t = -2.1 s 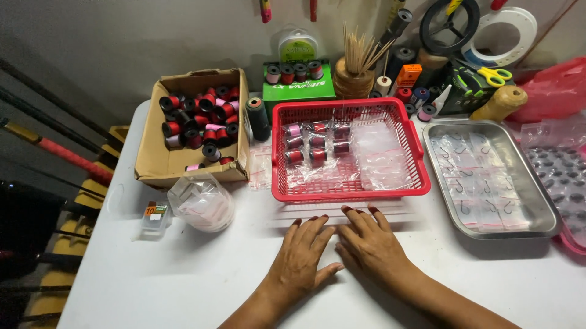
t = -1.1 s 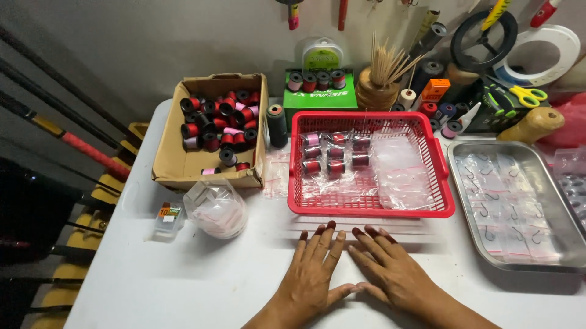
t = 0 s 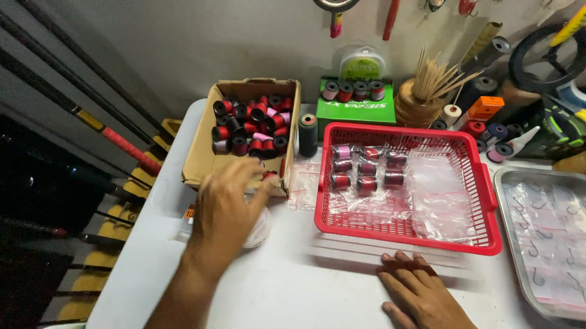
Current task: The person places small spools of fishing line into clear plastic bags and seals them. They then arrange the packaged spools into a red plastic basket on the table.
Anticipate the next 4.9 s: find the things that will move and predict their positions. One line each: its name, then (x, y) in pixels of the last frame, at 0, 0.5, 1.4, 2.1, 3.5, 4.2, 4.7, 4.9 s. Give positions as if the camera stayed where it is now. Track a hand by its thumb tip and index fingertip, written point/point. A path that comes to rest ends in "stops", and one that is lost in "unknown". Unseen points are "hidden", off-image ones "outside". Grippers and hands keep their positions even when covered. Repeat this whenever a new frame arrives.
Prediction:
black spool of lilac line: (255, 156) (270, 160) (338, 176) (418, 258) (398, 273) (405, 274) (412, 278) (416, 279)
left hand: (274, 182)/(264, 168) (260, 162)/(248, 161) (333, 201)/(326, 159) (412, 256)/(407, 254) (409, 294)/(405, 258) (412, 294)/(404, 257) (417, 291)/(415, 268) (422, 293)/(420, 275)
right hand: (383, 305)/(378, 269) (384, 307)/(379, 273) (388, 297)/(386, 275) (426, 272)/(429, 240) (399, 291)/(397, 263) (453, 252)/(462, 259) (456, 195)/(458, 198) (455, 200)/(453, 193)

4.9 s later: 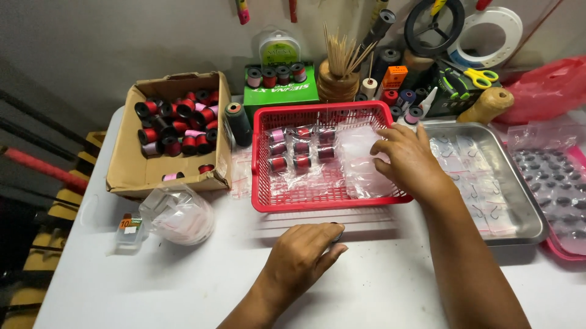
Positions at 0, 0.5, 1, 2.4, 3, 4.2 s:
small clear zip bag: hidden hidden (382, 120) (372, 128) (365, 131) (369, 144)
left hand: (345, 246)/(341, 230) (343, 244)/(341, 232) (336, 237)/(335, 229) (348, 153)/(351, 155) (351, 154)/(348, 160) (335, 142)/(323, 115)
right hand: (376, 162)/(374, 157) (372, 161)/(371, 160) (400, 131)/(394, 129) (373, 147)/(378, 152) (385, 155)/(358, 157) (399, 164)/(390, 150)

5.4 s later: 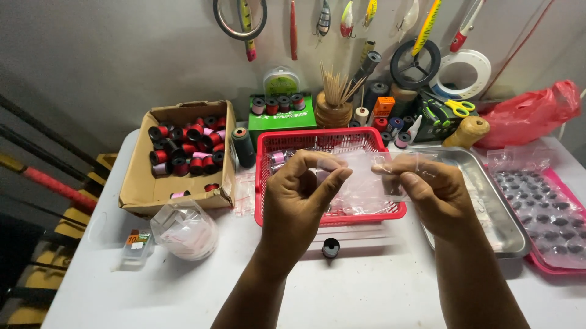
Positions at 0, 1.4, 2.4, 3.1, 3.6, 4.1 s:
small clear zip bag: (371, 174) (379, 156) (380, 156) (365, 161) (354, 165) (370, 170)
left hand: (350, 173)/(339, 176) (344, 173)/(337, 173) (345, 174)/(337, 167) (325, 181)/(299, 150) (375, 198)/(381, 177) (341, 182)/(322, 140)
right hand: (404, 177)/(381, 173) (402, 165)/(403, 147) (416, 174)/(397, 178) (395, 190)/(375, 171) (371, 235)/(353, 227) (413, 200)/(383, 191)

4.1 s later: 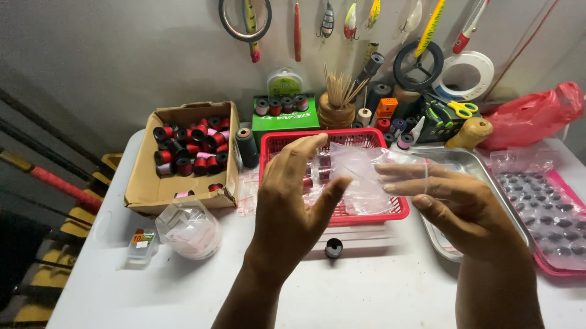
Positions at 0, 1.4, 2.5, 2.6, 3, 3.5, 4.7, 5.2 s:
black spool of lilac line: (333, 248) (333, 248) (333, 248) (333, 248) hidden hidden (334, 245) (386, 201)
small clear zip bag: (375, 169) (361, 181) (359, 176) (359, 169) (359, 161) (369, 169) (320, 166) (332, 173)
left hand: (347, 180)/(328, 140) (313, 166)/(313, 167) (315, 167)/(314, 168) (313, 167)/(305, 155) (389, 197)/(386, 157) (384, 198)/(372, 158) (338, 182)/(316, 141) (346, 190)/(330, 144)
right hand: (417, 199)/(387, 190) (404, 210)/(383, 199) (405, 207)/(395, 194) (405, 202)/(395, 189) (374, 209)/(365, 199) (375, 210)/(365, 197) (354, 262)/(326, 247) (395, 220)/(392, 194)

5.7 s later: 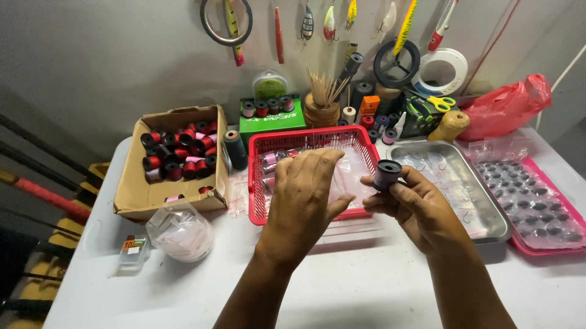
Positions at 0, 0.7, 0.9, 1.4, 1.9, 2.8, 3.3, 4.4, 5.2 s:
black spool of lilac line: (386, 175) (366, 178) (357, 176) (354, 171) (346, 176) (329, 178) (328, 168) (331, 179) (340, 180)
left hand: (352, 200)/(340, 157) (356, 198)/(349, 160) (353, 198)/(351, 157) (350, 198)/(343, 153) (351, 190)/(343, 151) (356, 192)/(336, 154) (337, 178)/(327, 150) (338, 179)/(328, 153) (341, 195)/(337, 173)
right hand: (396, 189)/(383, 179) (372, 192)/(361, 175) (365, 186)/(358, 175) (363, 175)/(353, 174) (351, 184)/(349, 175) (343, 171)/(341, 168) (352, 156)/(345, 140) (359, 165)/(355, 159) (373, 183)/(365, 166)

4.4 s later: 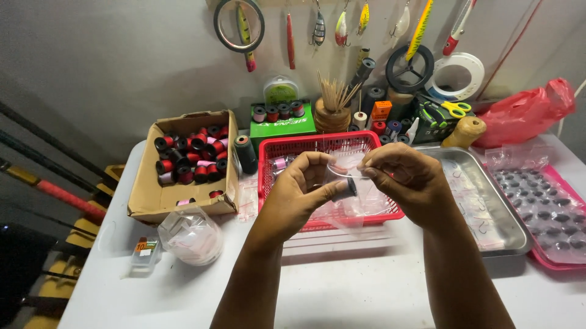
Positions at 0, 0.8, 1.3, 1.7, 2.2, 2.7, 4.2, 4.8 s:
black spool of lilac line: (342, 187) (352, 189) (344, 182) (337, 178) (340, 188) (339, 168) (335, 169) (332, 172)
small clear zip bag: (348, 192) (358, 185) (358, 177) (361, 172) (364, 171) (347, 143) (331, 147) (331, 149)
left hand: (350, 187)/(340, 161) (352, 203)/(349, 181) (344, 187)/(335, 152) (352, 187)/(335, 146) (353, 196)/(343, 158) (350, 174)/(334, 151) (320, 156)/(320, 155) (315, 157)/(317, 157)
right hand: (372, 173)/(368, 167) (386, 192)/(378, 174) (385, 185)/(365, 188) (386, 178)/(367, 186) (398, 174)/(389, 176) (362, 154)/(360, 144) (350, 166)/(349, 160) (353, 165)/(351, 159)

